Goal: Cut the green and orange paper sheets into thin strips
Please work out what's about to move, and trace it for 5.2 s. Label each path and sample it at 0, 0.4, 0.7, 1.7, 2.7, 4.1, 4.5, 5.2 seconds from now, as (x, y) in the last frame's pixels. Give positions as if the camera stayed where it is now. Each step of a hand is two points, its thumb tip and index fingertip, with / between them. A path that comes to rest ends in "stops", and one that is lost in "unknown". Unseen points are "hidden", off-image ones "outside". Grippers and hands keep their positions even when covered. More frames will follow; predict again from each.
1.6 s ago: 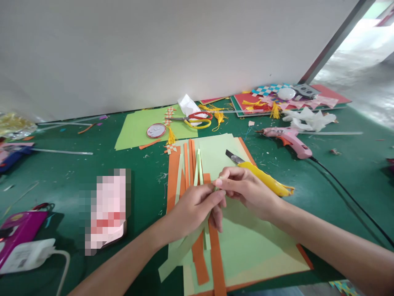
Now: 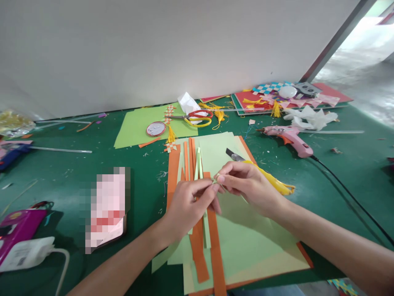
light green paper strip: (187, 222) (186, 222) (186, 221) (195, 210) (205, 200) (210, 196) (211, 195) (216, 186)
left hand: (219, 185)/(227, 197) (218, 185)/(221, 204) (215, 186)/(219, 205) (218, 186)/(221, 206) (222, 190)/(223, 205) (220, 189)/(222, 214) stops
right hand: (218, 178)/(220, 184) (218, 180)/(219, 184) (219, 181)/(219, 183) (219, 174)/(222, 179) (216, 179)/(224, 188) (219, 174)/(230, 181) (215, 182)/(223, 188) (215, 182)/(223, 189)

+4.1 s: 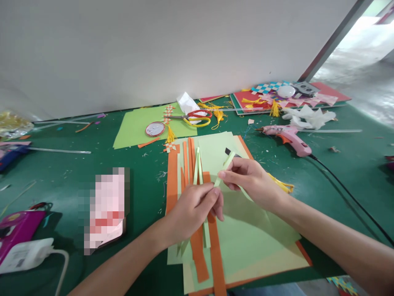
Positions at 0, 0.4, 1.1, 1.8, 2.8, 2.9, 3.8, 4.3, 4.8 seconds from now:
light green paper strip: (209, 196) (210, 195) (215, 186) (221, 179) (228, 168) (228, 168) (232, 162) (241, 155) (237, 148)
left hand: (220, 188)/(221, 213) (219, 188)/(221, 213) (219, 188)/(221, 213) (220, 190)/(220, 213) (218, 187)/(221, 203) (218, 187)/(222, 201) (218, 186)/(221, 199) (218, 185)/(221, 202) (220, 187)/(220, 206)
right hand: (218, 173)/(229, 181) (214, 181)/(222, 188) (214, 182)/(222, 188) (220, 173)/(227, 180) (215, 183)/(223, 188) (214, 183)/(223, 188) (214, 183)/(218, 187) (218, 176)/(221, 183) (218, 174)/(228, 182)

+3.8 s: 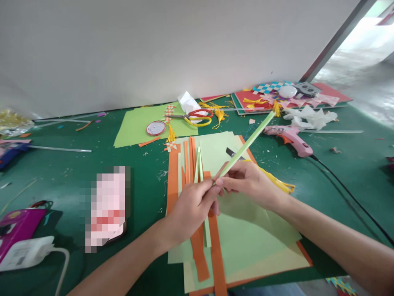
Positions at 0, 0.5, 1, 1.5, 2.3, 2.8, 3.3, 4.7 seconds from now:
light green paper strip: (233, 162) (243, 154) (239, 148) (235, 150) (240, 142) (246, 136) (239, 144) (229, 170)
left hand: (219, 185)/(222, 199) (220, 185)/(222, 201) (222, 186)/(221, 206) (220, 188)/(221, 209) (221, 189)/(223, 206) (220, 187)/(222, 205) (216, 184)/(217, 206) (219, 191)/(218, 211)
right hand: (215, 183)/(219, 186) (219, 176)/(222, 183) (220, 174)/(229, 181) (218, 177)/(225, 184) (217, 181)/(225, 188) (217, 182)/(227, 187) (219, 184)/(221, 186) (229, 177)/(232, 179)

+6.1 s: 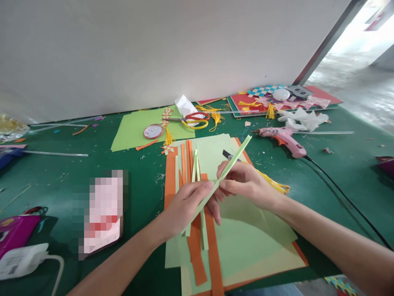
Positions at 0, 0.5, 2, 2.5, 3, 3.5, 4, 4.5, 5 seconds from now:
light green paper strip: (215, 187) (215, 189) (208, 194) (208, 193) (206, 196) (203, 198) (200, 203) stops
left hand: (214, 183)/(223, 205) (218, 189)/(219, 210) (217, 191)/(217, 211) (217, 192)/(221, 209) (217, 191)/(217, 211) (214, 189)/(214, 211) (215, 188)/(215, 209) (215, 187)/(217, 206) (217, 191)/(217, 212)
right hand: (220, 185)/(222, 188) (219, 191)/(221, 193) (213, 189)/(220, 193) (213, 189)/(221, 200) (218, 179)/(231, 187) (221, 177)/(233, 181) (229, 158)/(243, 169) (217, 188)/(222, 192) (228, 182)/(224, 181)

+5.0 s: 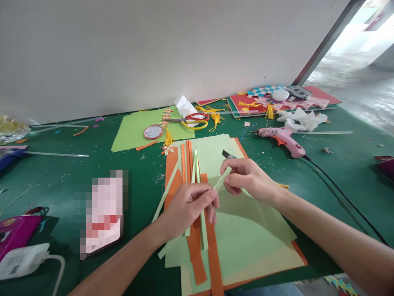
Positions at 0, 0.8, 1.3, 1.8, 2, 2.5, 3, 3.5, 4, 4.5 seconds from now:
light green paper strip: (199, 205) (203, 203) (235, 232) (237, 235) (237, 235) (228, 225) (222, 216) (216, 200) (208, 186) (201, 174)
left hand: (216, 191)/(217, 211) (216, 184)/(222, 201) (217, 184)/(217, 196) (215, 185)/(214, 193) (213, 184)/(212, 192) (201, 169)/(200, 180) (209, 177)/(205, 186) (211, 183)/(207, 196) (210, 181)/(209, 191) (209, 179)/(205, 193)
right hand: (227, 181)/(224, 181) (221, 169)/(229, 174) (220, 191)/(226, 192) (219, 195)/(224, 196) (219, 196)/(223, 196) (220, 201)/(222, 199) (220, 198)/(223, 196) (218, 194)/(223, 195) stops

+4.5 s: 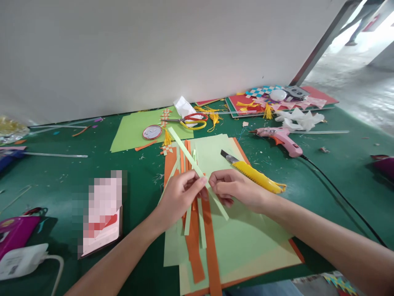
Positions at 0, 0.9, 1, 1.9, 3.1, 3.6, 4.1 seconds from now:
light green paper strip: (199, 173) (166, 147) (159, 144) (194, 173) (198, 172) (202, 178) (202, 180)
left hand: (207, 179)/(203, 192) (187, 159)/(187, 172) (182, 156)/(183, 168) (179, 163)/(179, 165) (194, 175)/(198, 174) (198, 178)/(201, 176) (203, 194)/(212, 192)
right hand: (216, 192)/(220, 194) (218, 193)/(219, 194) (216, 191)/(218, 192) (210, 186)/(230, 195) (223, 186)/(203, 177) unknown

